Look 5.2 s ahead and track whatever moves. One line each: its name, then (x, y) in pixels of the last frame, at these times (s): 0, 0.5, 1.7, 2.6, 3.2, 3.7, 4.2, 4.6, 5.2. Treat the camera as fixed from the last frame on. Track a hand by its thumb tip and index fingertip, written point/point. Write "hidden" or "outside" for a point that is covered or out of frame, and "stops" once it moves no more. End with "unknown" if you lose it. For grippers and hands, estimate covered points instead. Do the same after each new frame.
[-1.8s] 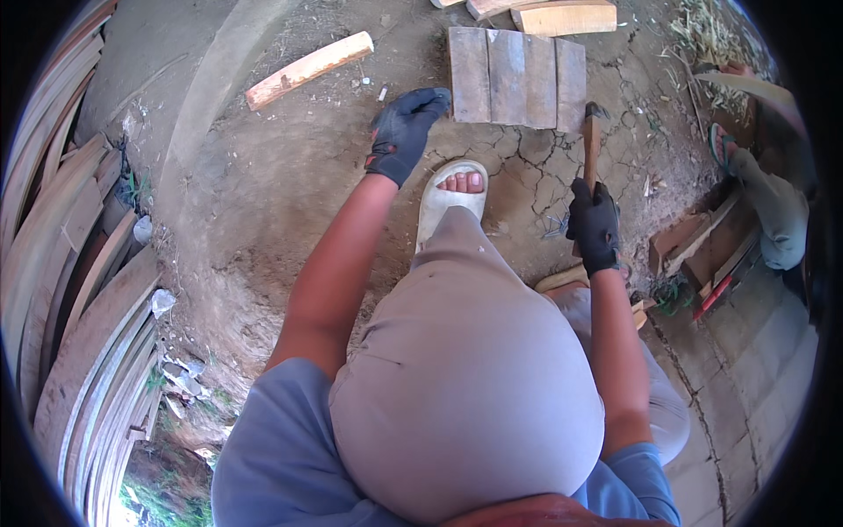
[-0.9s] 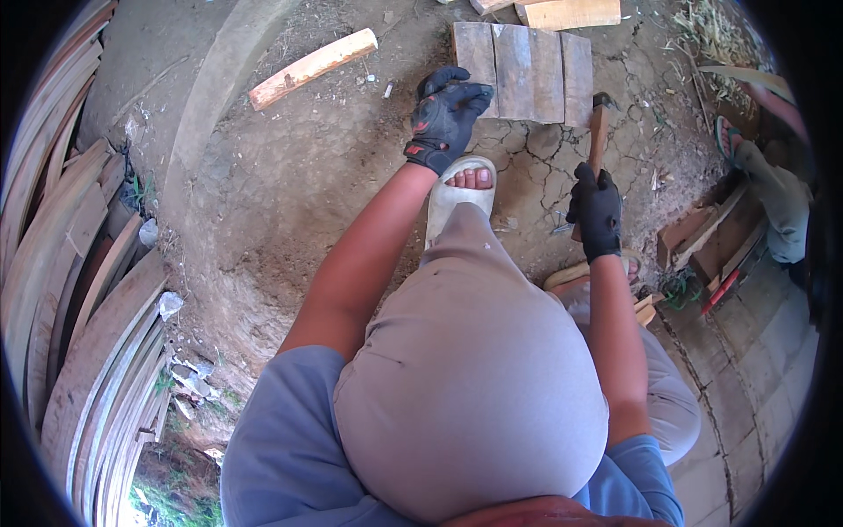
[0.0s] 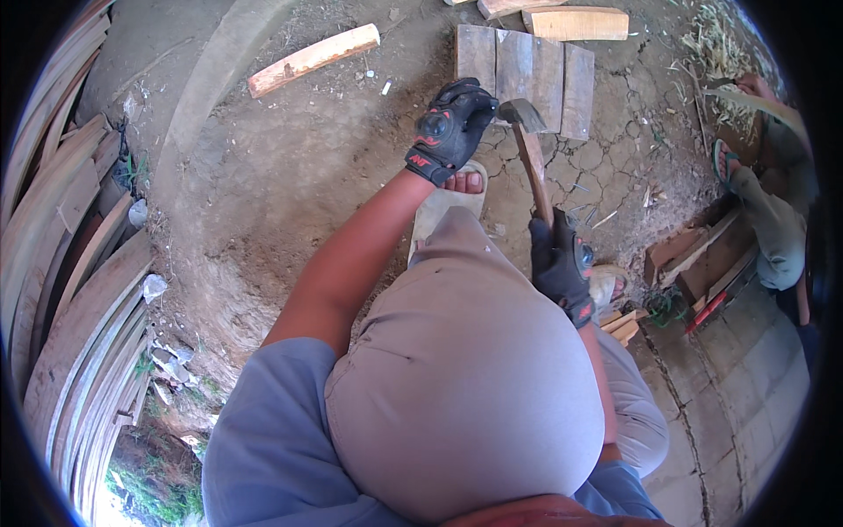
claw hammer with wooden handle: (529, 153) (558, 153) (550, 147) (542, 147) (540, 153) (555, 150) (578, 145) stops
left hand: (487, 114)/(491, 104) (497, 108)/(499, 100) (503, 116)/(503, 105) (501, 121)/(505, 111) (503, 121)/(505, 111) (506, 126)/(505, 105) (476, 131)/(474, 80) stops
right hand: (539, 224)/(545, 219) (548, 214)/(552, 213) (547, 216)/(549, 211) (539, 216)/(548, 211) (534, 219)/(545, 216) (542, 221)/(551, 217) (553, 221)/(563, 216) (548, 224)/(558, 218) (558, 217)/(566, 221)

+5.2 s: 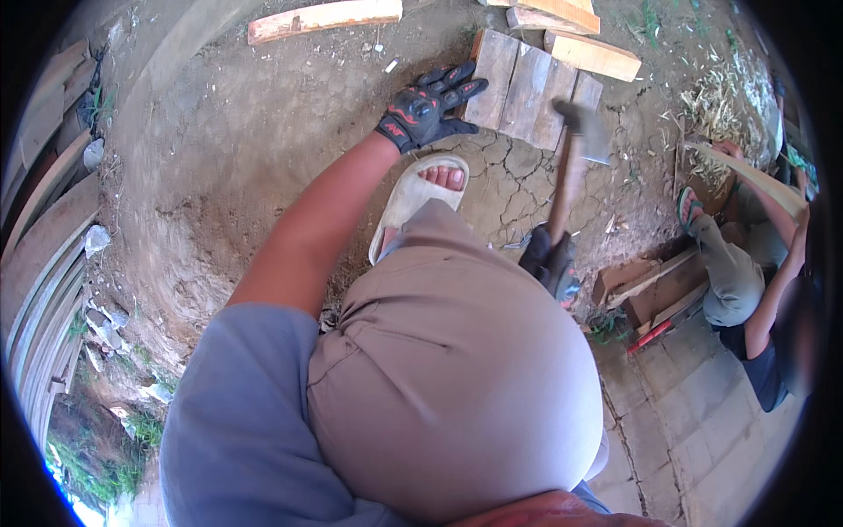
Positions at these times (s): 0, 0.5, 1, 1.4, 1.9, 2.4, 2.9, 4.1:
claw hammer with wooden handle: (570, 167) (610, 196) (518, 162) (530, 162) (550, 179) (649, 321) (635, 323) (645, 317)
left hand: (473, 132)/(482, 85) (476, 131)/(486, 83) (479, 130)/(488, 82) (476, 133)/(484, 86) (469, 134)/(474, 87) (535, 211)/(546, 206) (537, 217)/(555, 213) (536, 214)/(544, 209)
right hand: (538, 231)/(543, 236) (526, 241)/(535, 237) (505, 208)/(515, 217) (515, 218)/(520, 232) (543, 239)/(550, 243) (652, 364)/(653, 359) (640, 365)/(641, 358) (638, 370)/(642, 352)

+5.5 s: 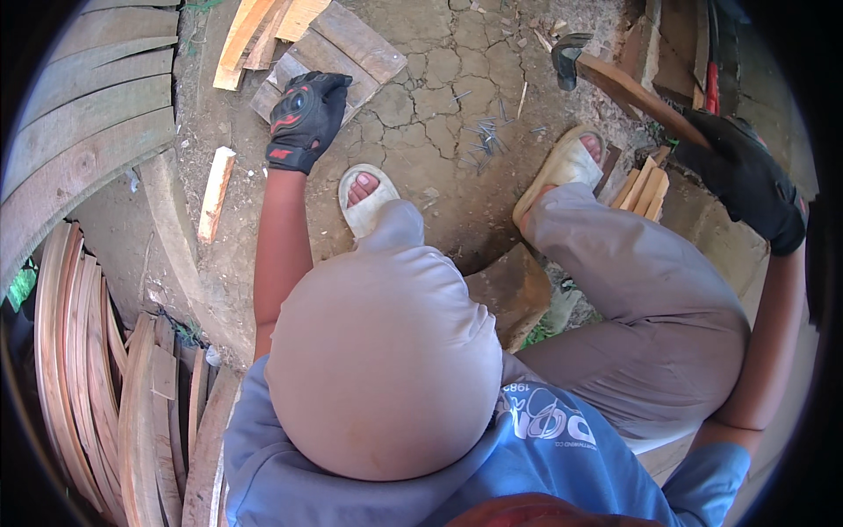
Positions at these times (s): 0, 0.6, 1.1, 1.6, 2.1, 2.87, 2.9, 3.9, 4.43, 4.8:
claw hammer with wooden handle: (626, 90) (629, 93) (623, 85) (622, 84) (497, 92) (452, 100) (456, 98) (459, 95) (420, 115) (420, 105)
left hand: (342, 89)/(345, 80) (359, 83)/(358, 70) (354, 84)/(353, 71) (360, 79)/(355, 66) (379, 85)/(375, 78) (384, 84)/(382, 72) (384, 84)/(383, 72) (381, 83)/(380, 74) (378, 90)/(376, 77) (378, 86)/(373, 75)
right hand: (690, 158)/(693, 123) (690, 161)/(696, 127) (687, 155)/(691, 118) (682, 146)/(689, 105) (555, 157)/(569, 127) (464, 169)/(479, 157) (465, 170)/(480, 158) (462, 158)/(478, 148) (452, 170)/(466, 156) (449, 166)/(466, 158)

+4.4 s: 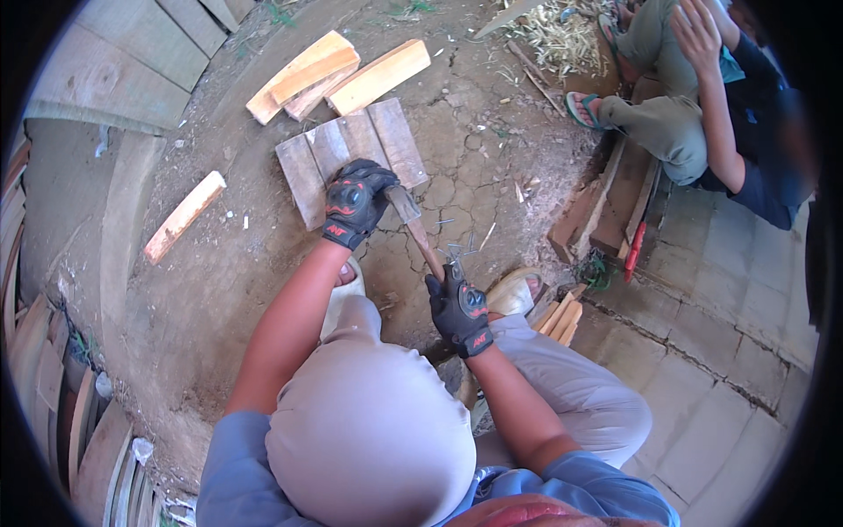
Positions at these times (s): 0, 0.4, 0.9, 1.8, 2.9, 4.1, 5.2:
claw hammer with wooden handle: (416, 228) (423, 221) (452, 214) (428, 224) (466, 214) (433, 220) (437, 210)
left hand: (388, 192)/(391, 180) (391, 190)/(391, 178) (371, 183)/(384, 166) (357, 142)/(348, 109) (358, 137)/(348, 107) (357, 141)/(346, 112) (366, 138)/(355, 109)
right hand: (430, 282)/(442, 273) (431, 278)/(445, 275) (445, 275)/(455, 263) (432, 279)/(444, 269) (442, 267)/(451, 261) (438, 265)/(446, 257) (447, 262)/(455, 257)

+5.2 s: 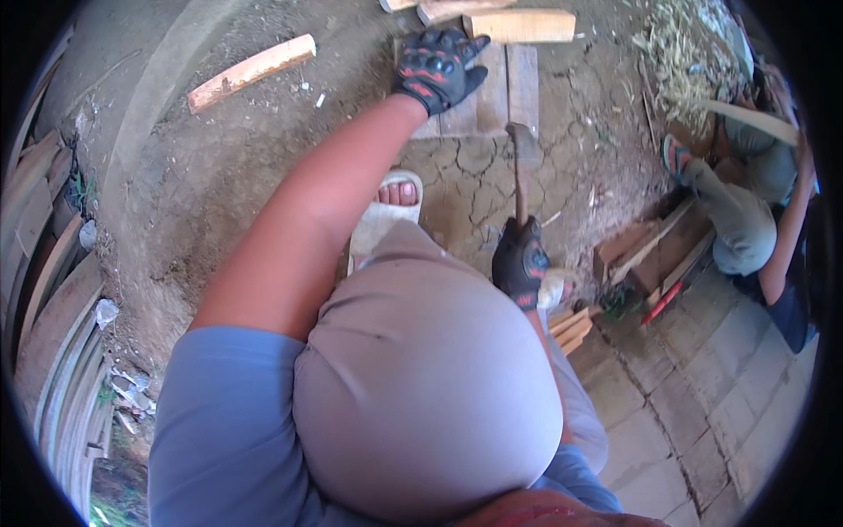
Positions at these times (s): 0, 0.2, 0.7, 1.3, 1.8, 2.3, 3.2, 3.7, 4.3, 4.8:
claw hammer with wooden handle: (522, 171) (553, 208) (520, 164) (538, 181) (527, 160) (575, 175) (517, 167) (512, 162) (551, 185) (644, 286)
left hand: (485, 72)/(484, 39) (477, 75)/(475, 42) (476, 64)/(477, 33) (479, 65)/(479, 37) (474, 63)/(476, 35) (474, 64)/(475, 36) (483, 64)/(485, 36) (473, 55)/(466, 27) (440, 49)/(452, 22) (431, 14)/outside
right hand: (510, 225)/(519, 223) (516, 236)/(525, 231) (507, 219)/(517, 219) (506, 220)/(516, 222) (515, 216)/(522, 224) (520, 218)/(527, 217) (503, 213)/(509, 225) (504, 207)/(514, 219) (559, 246)/(566, 246) (657, 336)/(659, 323)

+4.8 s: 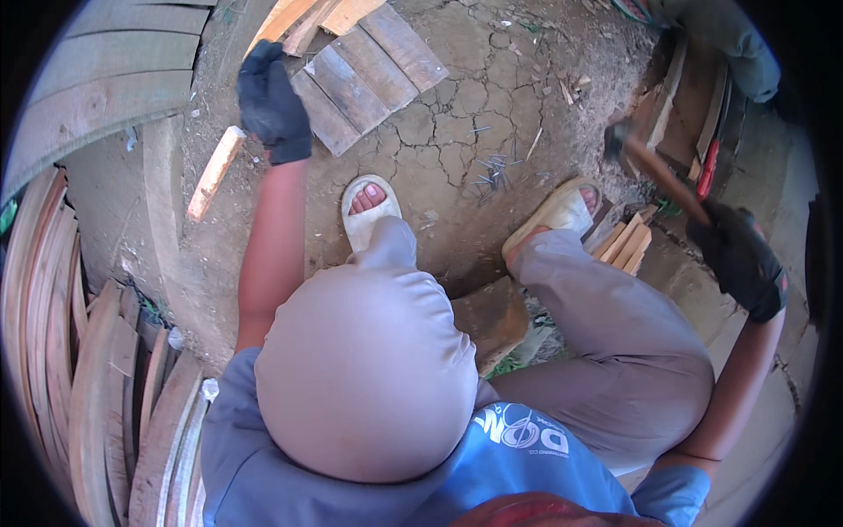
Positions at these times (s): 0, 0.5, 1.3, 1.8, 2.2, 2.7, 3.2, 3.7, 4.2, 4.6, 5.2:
claw hammer with wooden handle: (659, 171) (653, 135) (638, 142) (639, 143) (637, 141) (633, 136) (638, 145) (636, 137) (636, 141) (632, 141) (485, 61)
left hand: (273, 63)/(270, 47) (462, 163)/(475, 152) (482, 147)/(509, 151) (495, 147)/(509, 144) (486, 151)/(498, 141) (496, 147)/(498, 141) (402, 64)/(403, 56) (405, 74)/(408, 67) (406, 75)/(407, 67) (410, 75)/(407, 69) (428, 79)/(428, 72)
right hand: (699, 231)/(699, 213) (691, 188)/(692, 176) (678, 195)/(681, 177) (679, 196)/(678, 189) (676, 194)/(682, 193) (675, 195)/(676, 184) (673, 200)/(673, 182) (671, 192)/(673, 182) (670, 195)/(671, 181) (667, 196)/(670, 183) (522, 137)/(536, 121)

